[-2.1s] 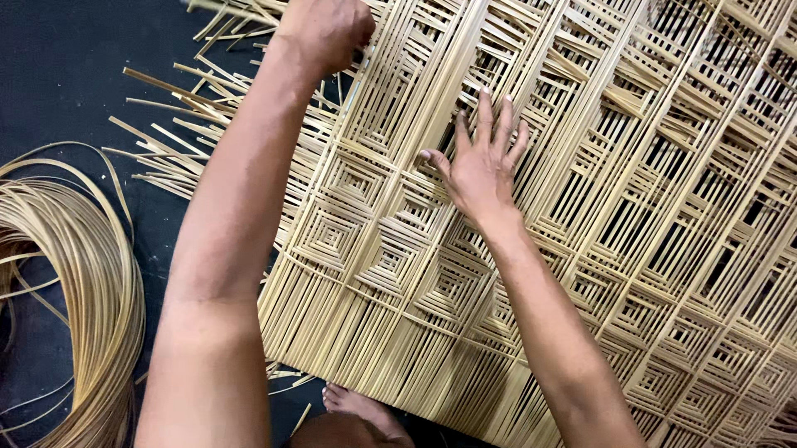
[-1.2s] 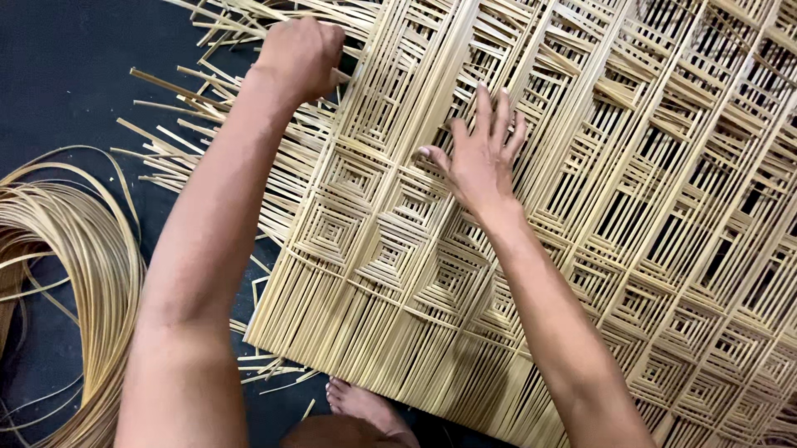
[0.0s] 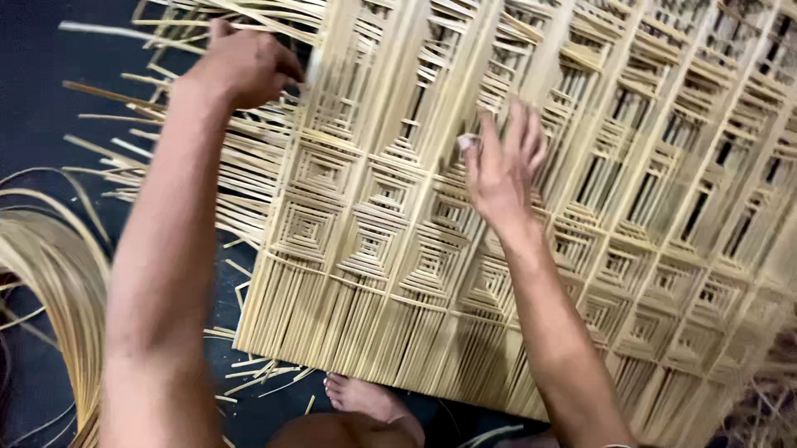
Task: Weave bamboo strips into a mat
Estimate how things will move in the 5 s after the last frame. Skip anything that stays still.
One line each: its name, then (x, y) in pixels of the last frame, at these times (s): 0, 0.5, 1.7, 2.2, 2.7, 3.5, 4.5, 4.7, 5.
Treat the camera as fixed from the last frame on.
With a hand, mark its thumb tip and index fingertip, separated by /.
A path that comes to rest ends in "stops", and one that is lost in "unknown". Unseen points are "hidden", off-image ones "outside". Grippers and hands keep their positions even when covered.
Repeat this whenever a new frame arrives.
thin pale bamboo strip: (147, 37) (164, 48) hidden hidden hidden hidden hidden hidden hidden
right hand: (458, 146)/(471, 111) (475, 177)/(480, 150) (587, 209)/(614, 175) (631, 221)/(661, 194) (660, 263)/(670, 220) (686, 261)/(715, 222) (734, 263)/(764, 229) (750, 274)/(779, 231) outside

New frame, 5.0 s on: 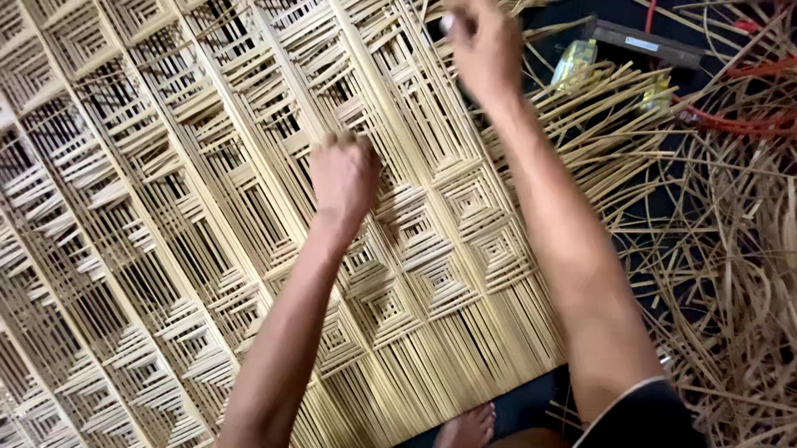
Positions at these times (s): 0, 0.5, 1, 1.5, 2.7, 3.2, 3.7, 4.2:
thin tan bamboo strip: hidden hidden hidden (473, 84) hidden (479, 99) (484, 109) (476, 99)
left hand: (351, 145)/(363, 162) (385, 189)/(381, 187) (371, 179)/(369, 185) (387, 177)/(384, 179) (394, 178)/(388, 172) (398, 177)/(394, 175) stops
right hand: (439, 35)/(437, 28) (448, 30)/(453, 30) (457, 66)/(465, 67) (471, 51)/(484, 49) (407, 106)/(423, 75) (475, 84)/(469, 83) (484, 119)/(464, 88) (487, 88)/(476, 84)

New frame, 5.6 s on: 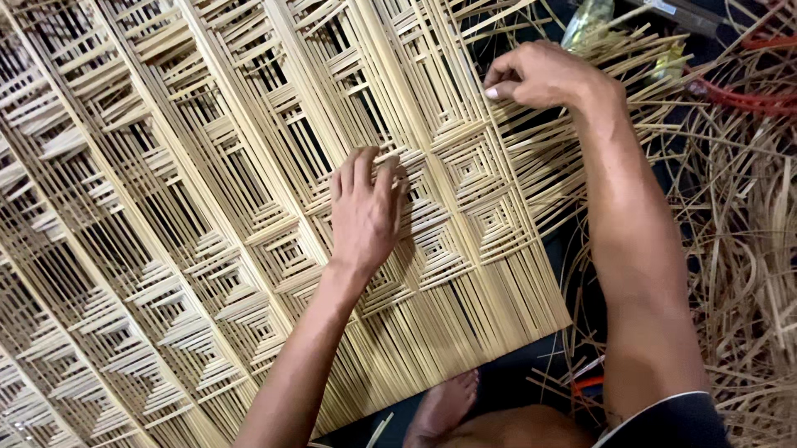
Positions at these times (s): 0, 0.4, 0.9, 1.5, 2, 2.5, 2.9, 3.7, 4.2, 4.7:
left hand: (403, 183)/(392, 156) (396, 196)/(383, 168) (349, 156)/(363, 138) (368, 140)/(366, 138) (377, 146)/(377, 135) (428, 170)/(399, 120) (435, 172)/(404, 119) (423, 181)/(395, 132) (387, 158)/(347, 112) (393, 134)/(351, 84)
right hand: (493, 97)/(485, 94) (483, 94)/(481, 95) (480, 94)/(481, 96) (484, 93)/(484, 98) (488, 90)/(481, 84) (436, 64)/(441, 43) (429, 70)/(441, 32) (424, 31)/outside (415, 66)/(407, 40) (426, 106)/(422, 64)

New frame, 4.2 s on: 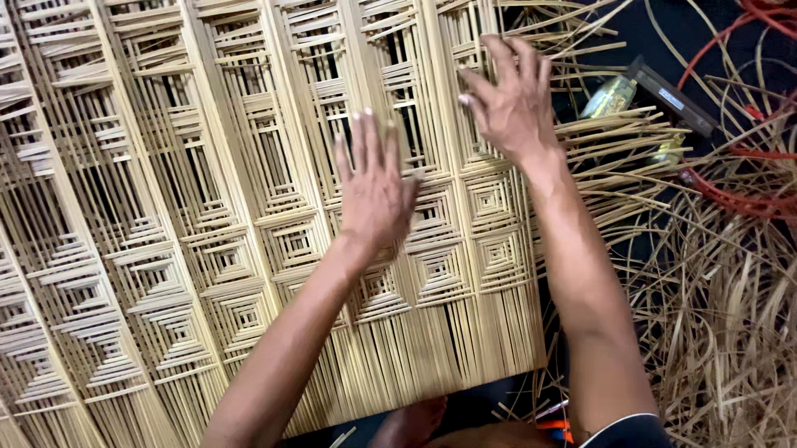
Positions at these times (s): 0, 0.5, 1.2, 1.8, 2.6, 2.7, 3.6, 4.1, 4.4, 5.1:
thin tan bamboo strip: hidden hidden (541, 134) (533, 124) (559, 116) (558, 116) hidden hidden hidden hidden
left hand: (426, 172)/(398, 119) (433, 151)/(404, 95) (443, 169)/(409, 112) (409, 174)/(367, 124) (399, 194)/(345, 144) (399, 195)/(345, 144) (304, 207)/(252, 151) (33, 328)/(4, 258) (86, 254)/(54, 192) (35, 232)/(1, 180)
right hand: (465, 94)/(465, 69) (467, 133)/(473, 93) (528, 125)/(523, 123) (535, 121)/(523, 124) (574, 112)/(559, 114) (577, 111)/(562, 112) (422, 127)/(416, 122) (314, 162)/(313, 169) (243, 175)/(251, 179) (163, 202)/(155, 201)

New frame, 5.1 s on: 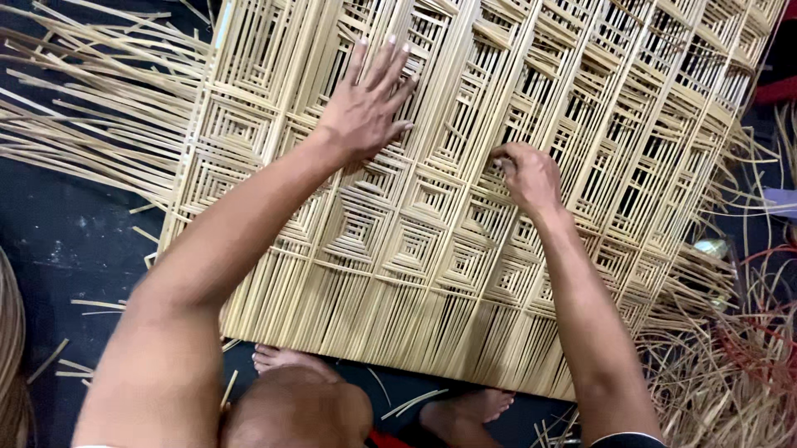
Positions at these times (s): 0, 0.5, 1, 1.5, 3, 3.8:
left hand: (416, 124)/(420, 73) (418, 144)/(406, 86) (379, 115)/(364, 57) (362, 109)/(349, 58) outside outside
right hand: (502, 159)/(490, 154) (452, 140)/(440, 128) (444, 154)/(434, 144) (382, 128)/(374, 118) (272, 11)/(263, 10) (268, 2)/(257, 1)

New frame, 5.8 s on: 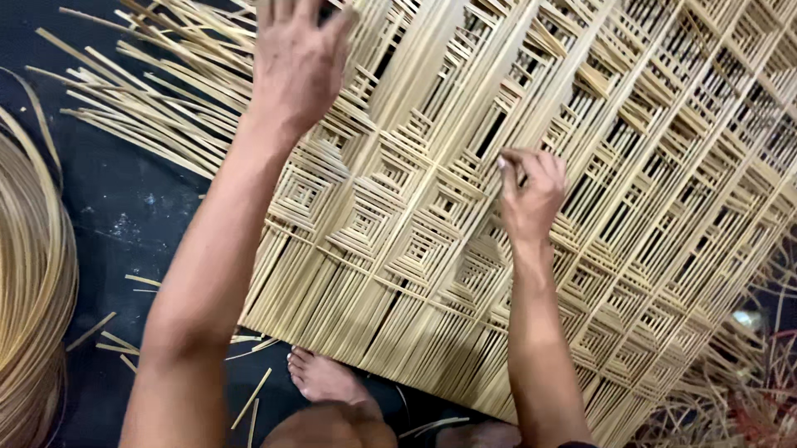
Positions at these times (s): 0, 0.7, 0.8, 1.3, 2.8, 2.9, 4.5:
right hand: (502, 153)/(505, 149) (466, 163)/(475, 149) (464, 165)/(473, 146) (465, 161)/(473, 145) (423, 76)/(429, 63) (420, 63)/(427, 49) outside

